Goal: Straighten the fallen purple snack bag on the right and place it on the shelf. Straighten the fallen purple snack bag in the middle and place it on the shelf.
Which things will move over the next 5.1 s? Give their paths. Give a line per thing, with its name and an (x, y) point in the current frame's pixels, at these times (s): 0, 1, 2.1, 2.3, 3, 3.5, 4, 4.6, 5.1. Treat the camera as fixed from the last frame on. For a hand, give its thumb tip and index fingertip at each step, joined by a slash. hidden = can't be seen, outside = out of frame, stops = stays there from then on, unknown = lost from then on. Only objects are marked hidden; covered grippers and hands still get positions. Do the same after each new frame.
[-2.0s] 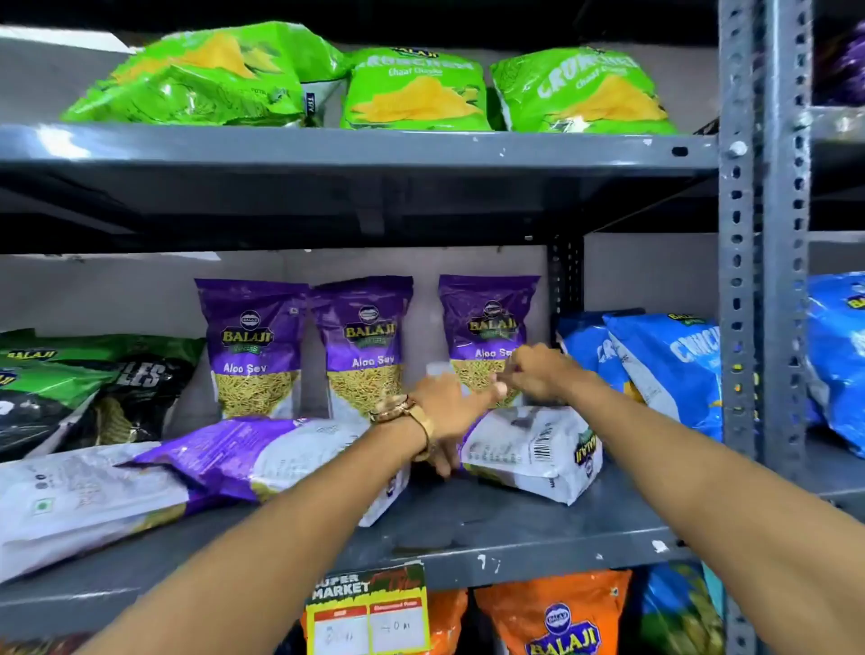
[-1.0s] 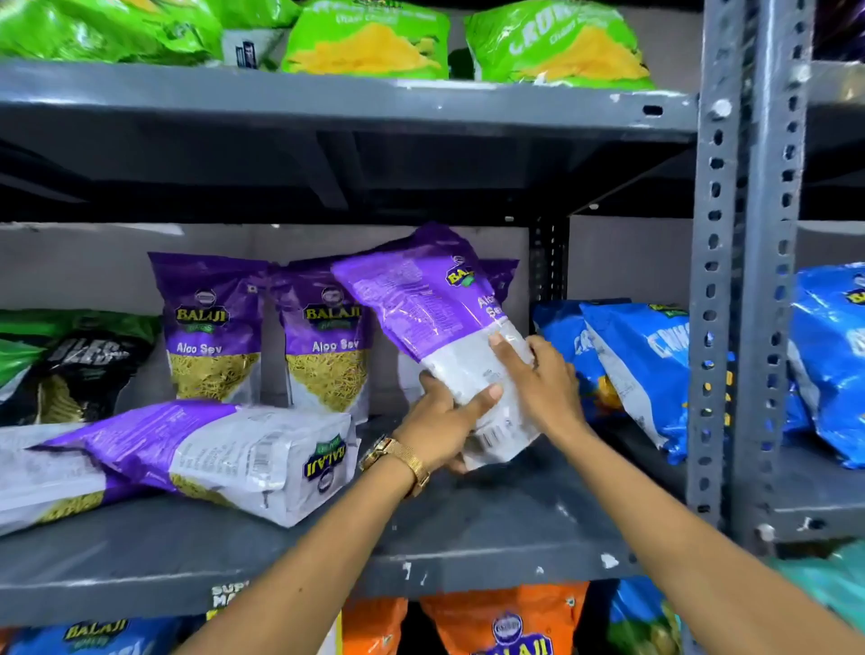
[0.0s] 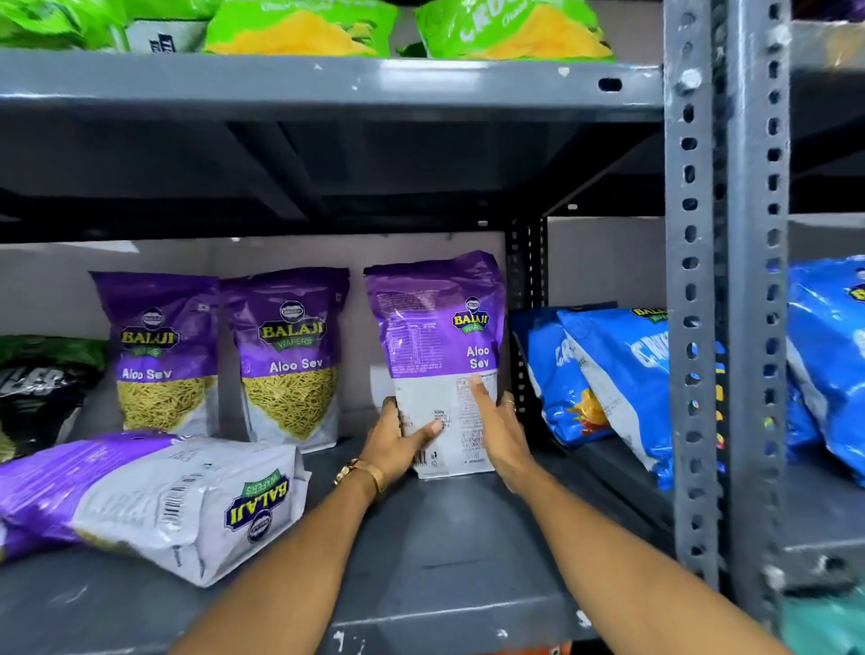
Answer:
purple Aloo Sev snack bag: (439, 365) (452, 369) (453, 363) (461, 369) (481, 367) (482, 369) stops
purple Aloo Sev snack bag: (151, 502) (151, 502) (151, 502) (151, 502) (151, 502) (151, 502) (151, 502) (171, 451) (260, 381)
left hand: (450, 426)/(416, 406) (455, 439)/(425, 414) (393, 449)/(397, 454) (404, 461)/(399, 468) (410, 485)/(408, 493) (364, 519)/(378, 456) (96, 469)/(69, 496) (178, 456)/(158, 479) (259, 434)/(236, 393)
right hand: (469, 377)/(479, 391) (486, 390)/(497, 401) (509, 439)/(502, 434) (527, 448)/(518, 443) (552, 471)/(547, 468) (538, 428)/(542, 449) (220, 412)/(222, 416) (207, 402)/(233, 438) (291, 391)/(326, 396)

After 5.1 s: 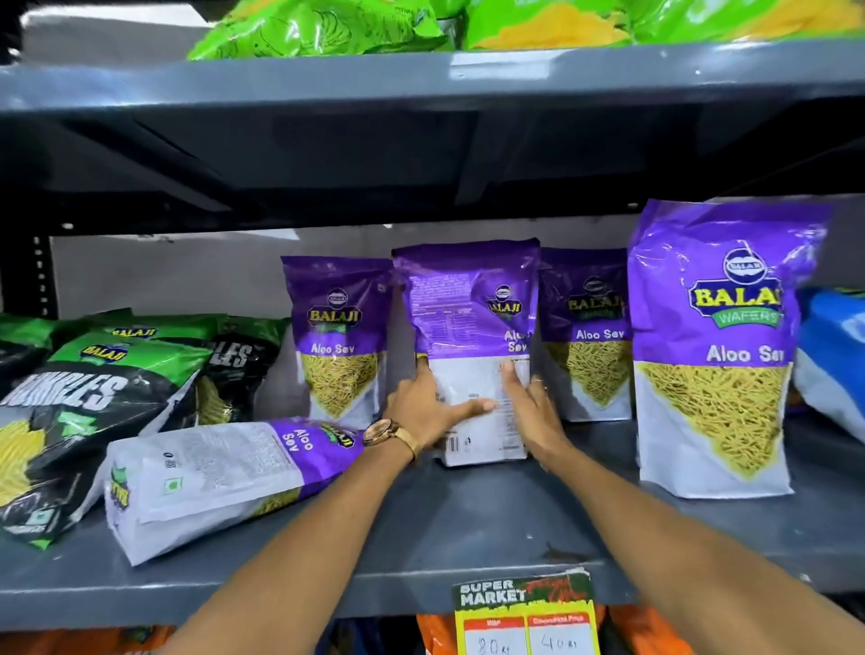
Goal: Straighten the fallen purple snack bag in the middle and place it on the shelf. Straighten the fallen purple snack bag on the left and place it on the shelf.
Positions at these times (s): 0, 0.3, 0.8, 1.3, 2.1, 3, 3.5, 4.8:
left hand: (504, 399)/(442, 366) (468, 401)/(422, 398) (463, 399)/(422, 386) (488, 434)/(438, 389) (456, 423)/(430, 400) (481, 416)/(453, 383) (487, 422)/(459, 389) (248, 434)/(235, 451)
right hand: (506, 363)/(514, 370) (502, 363)/(490, 385) (529, 367)/(516, 384) (485, 376)/(504, 417) (521, 415)/(516, 404) (555, 431)/(555, 436) (559, 439)/(558, 439) (221, 448)/(292, 494)

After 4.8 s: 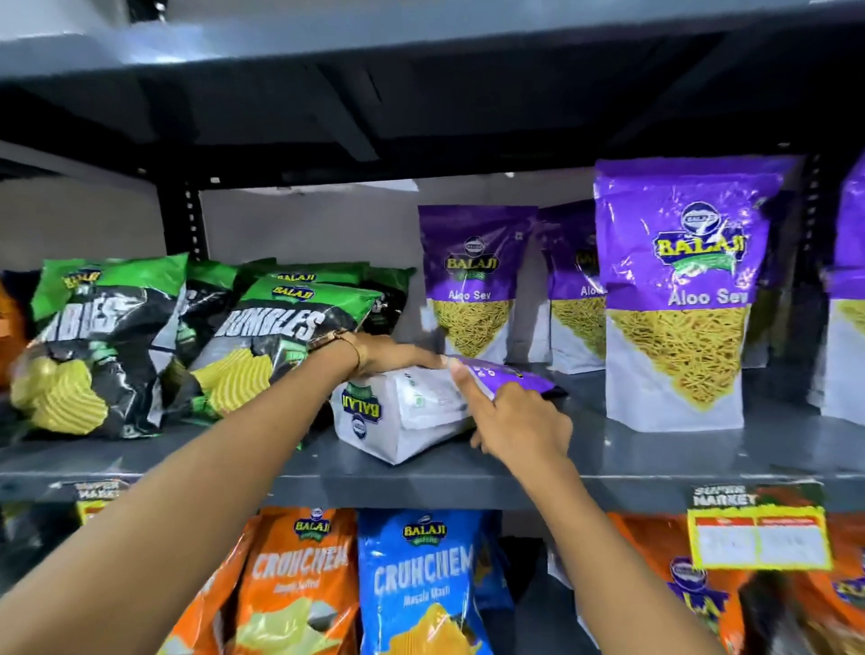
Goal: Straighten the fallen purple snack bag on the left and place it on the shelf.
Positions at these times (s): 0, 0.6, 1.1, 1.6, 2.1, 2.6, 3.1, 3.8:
purple Aloo Sev snack bag: (432, 402) (487, 295) (481, 302) (479, 303) (486, 299) stops
left hand: (447, 361)/(422, 378) (458, 311)/(429, 295) (479, 341)/(438, 307) (469, 345)/(439, 333) (488, 349)/(457, 340) (486, 381)/(463, 342) (451, 368)/(450, 362) (429, 362)/(439, 362)
right hand: (452, 368)/(483, 416) (486, 345)/(485, 343) (516, 340)/(502, 329) (522, 299)/(518, 313) (530, 323)/(520, 341) (524, 317)/(519, 334) (529, 363)/(523, 355) (542, 371)/(531, 370)

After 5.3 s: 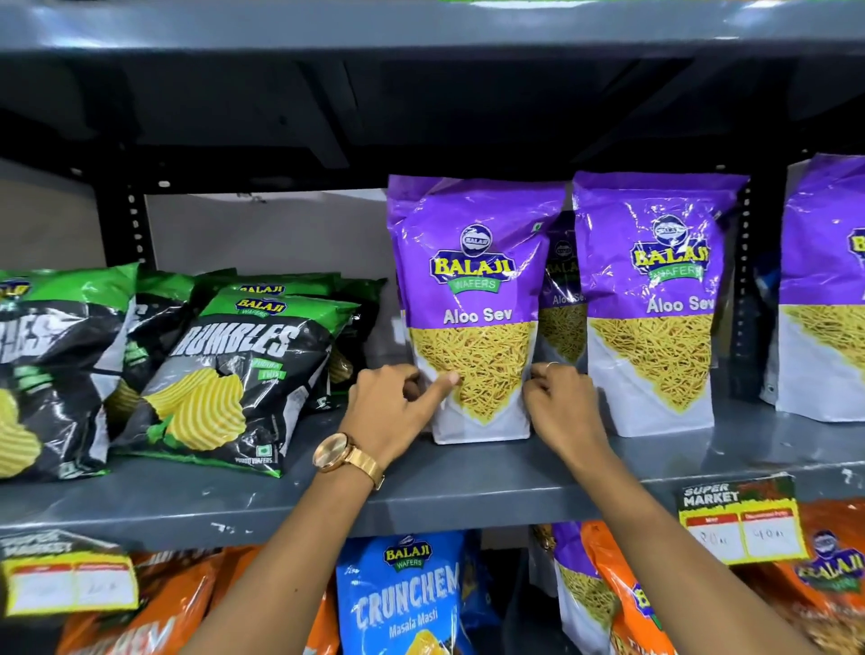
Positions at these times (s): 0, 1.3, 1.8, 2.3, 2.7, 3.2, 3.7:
purple Aloo Sev snack bag: (826, 290) (826, 290) (826, 290) (826, 290) (806, 292) (771, 294) (777, 292)
purple Aloo Sev snack bag: (653, 304) (634, 301) (627, 303) (642, 302) stops
left hand: (457, 371)/(423, 402) (668, 373)/(598, 363) (663, 376)/(603, 374) (844, 359)/(759, 308) outside/(791, 345) (862, 383)/(768, 346) outside/(773, 360)
right hand: (533, 380)/(523, 396) (671, 363)/(659, 356) (672, 375)/(672, 355) outside outside/(858, 323) (841, 352)/(843, 322) (861, 348)/(849, 321)

